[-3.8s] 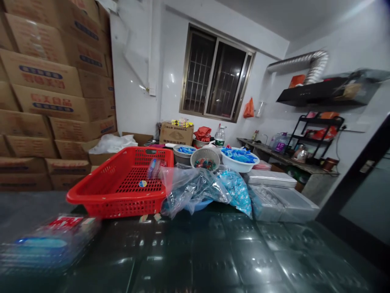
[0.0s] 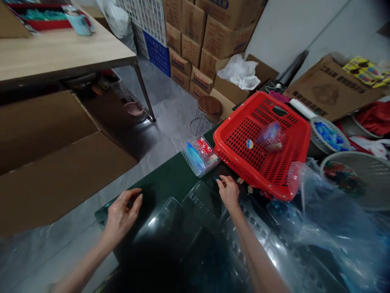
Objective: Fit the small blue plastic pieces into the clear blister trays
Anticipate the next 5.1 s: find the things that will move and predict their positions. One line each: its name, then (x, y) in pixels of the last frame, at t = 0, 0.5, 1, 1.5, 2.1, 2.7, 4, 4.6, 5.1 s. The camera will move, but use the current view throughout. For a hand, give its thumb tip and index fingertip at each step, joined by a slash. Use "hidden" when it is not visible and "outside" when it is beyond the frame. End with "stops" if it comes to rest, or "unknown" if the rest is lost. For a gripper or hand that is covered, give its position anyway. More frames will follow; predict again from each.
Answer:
small blue plastic piece: hidden hidden (215, 178) (222, 193) outside outside hidden hidden hidden
small blue plastic piece: hidden hidden hidden hidden hidden hidden hidden (216, 246) (200, 268)
left hand: (143, 198)/(142, 191) (152, 195)/(152, 189) (158, 196)/(159, 189) (171, 211)/(172, 201) outside outside unknown
right hand: (220, 180)/(219, 176) (218, 178)/(218, 175) (218, 177)/(216, 175) (225, 195)/(219, 188) outside/(183, 284) outside/(174, 292) (218, 188)/(223, 176) (222, 248)/(220, 250) (199, 274)/(201, 258)

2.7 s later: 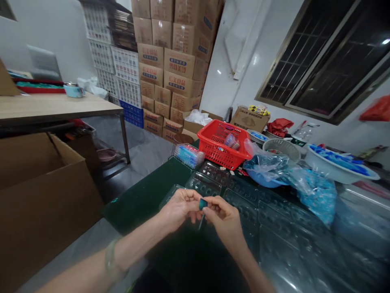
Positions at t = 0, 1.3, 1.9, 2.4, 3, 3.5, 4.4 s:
small blue plastic piece: hidden hidden (225, 208) (216, 193) (207, 194) (206, 197) (209, 169)
right hand: (206, 210)/(203, 202) (210, 168)/(211, 159) (229, 209)/(227, 209) (215, 196)/(214, 194) (210, 193)/(211, 199) (207, 201)/(208, 196) (210, 170)/(210, 171)

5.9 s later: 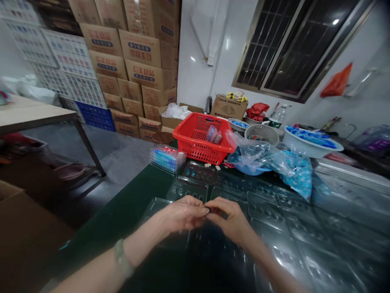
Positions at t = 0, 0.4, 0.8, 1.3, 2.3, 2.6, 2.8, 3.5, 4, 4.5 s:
small blue plastic piece: (207, 209) (203, 172) hidden hidden hidden hidden hidden hidden hidden hidden
left hand: (209, 209)/(203, 216) (183, 200)/(185, 201) (181, 205)/(182, 207) (227, 223)/(231, 220) (199, 186)/(202, 186) (188, 183)/(189, 180) (191, 191)/(193, 189) (224, 217)/(225, 219) (220, 204)/(218, 209) (217, 203)/(214, 209)
right hand: (209, 215)/(205, 210) (203, 173)/(203, 171) (199, 175)/(199, 175) (226, 192)/(224, 186) (206, 187)/(203, 185) (206, 171)/(206, 171) (204, 175)/(205, 175) (239, 205)/(236, 199) (222, 219)/(219, 214) (227, 225)/(220, 226)

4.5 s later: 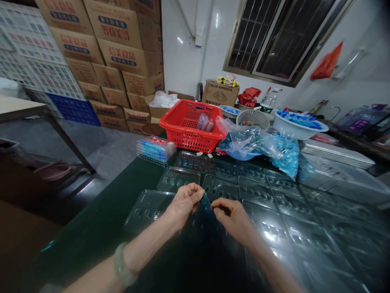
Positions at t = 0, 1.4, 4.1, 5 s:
small blue plastic piece: (205, 200) (190, 202) hidden (207, 211)
left hand: (206, 190)/(204, 196) (195, 207)/(195, 196) (197, 191)/(198, 189) (209, 210)/(205, 211)
right hand: (217, 210)/(210, 212) (212, 214)/(209, 202) unknown

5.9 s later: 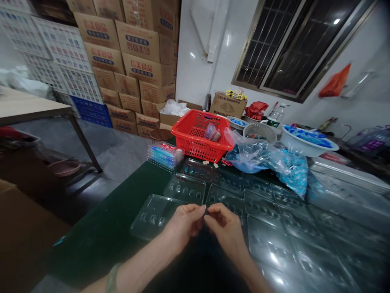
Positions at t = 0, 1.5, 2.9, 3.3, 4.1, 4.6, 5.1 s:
small blue plastic piece: (205, 211) (207, 173) hidden hidden hidden hidden hidden
small blue plastic piece: hidden hidden (223, 214) (194, 215) (170, 188) stops
left hand: (205, 206)/(204, 217) (184, 200)/(186, 199) (224, 211)/(222, 214) (194, 208)/(196, 218) (152, 204)/(154, 207) (182, 214)/(186, 213) (211, 230)/(213, 225)
right hand: (207, 217)/(207, 215) (207, 174)/(206, 173) (226, 221)/(224, 207) (197, 222)/(192, 218) (172, 187)/(172, 187) (175, 187)/(176, 183) (220, 215)/(214, 208)

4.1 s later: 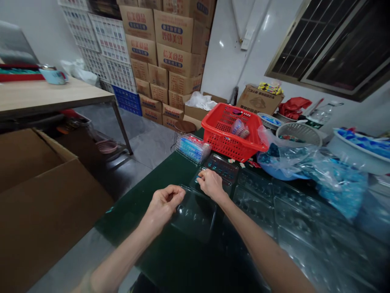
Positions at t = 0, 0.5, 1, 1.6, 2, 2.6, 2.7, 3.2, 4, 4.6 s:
small blue plastic piece: hidden hidden hidden (244, 221) (240, 222) (243, 238) (241, 231) (232, 219) (206, 179) (206, 183)
left hand: (186, 193)/(186, 196) (214, 209)/(216, 208) (241, 231)/(243, 226) (242, 214)/(239, 225) (239, 220)/(239, 217) (242, 234)/(235, 235) (240, 230)/(237, 232) (232, 213)/(227, 225) (191, 192)/(194, 194) (221, 212)/(223, 210)
right hand: (199, 178)/(199, 179) (203, 179)/(203, 175) (252, 219)/(245, 209) (243, 224)/(240, 216) (238, 226)/(237, 218) (235, 240)/(244, 234) (236, 239)/(244, 230) (234, 231)/(229, 221) (208, 182)/(205, 178) (219, 183)/(219, 168)

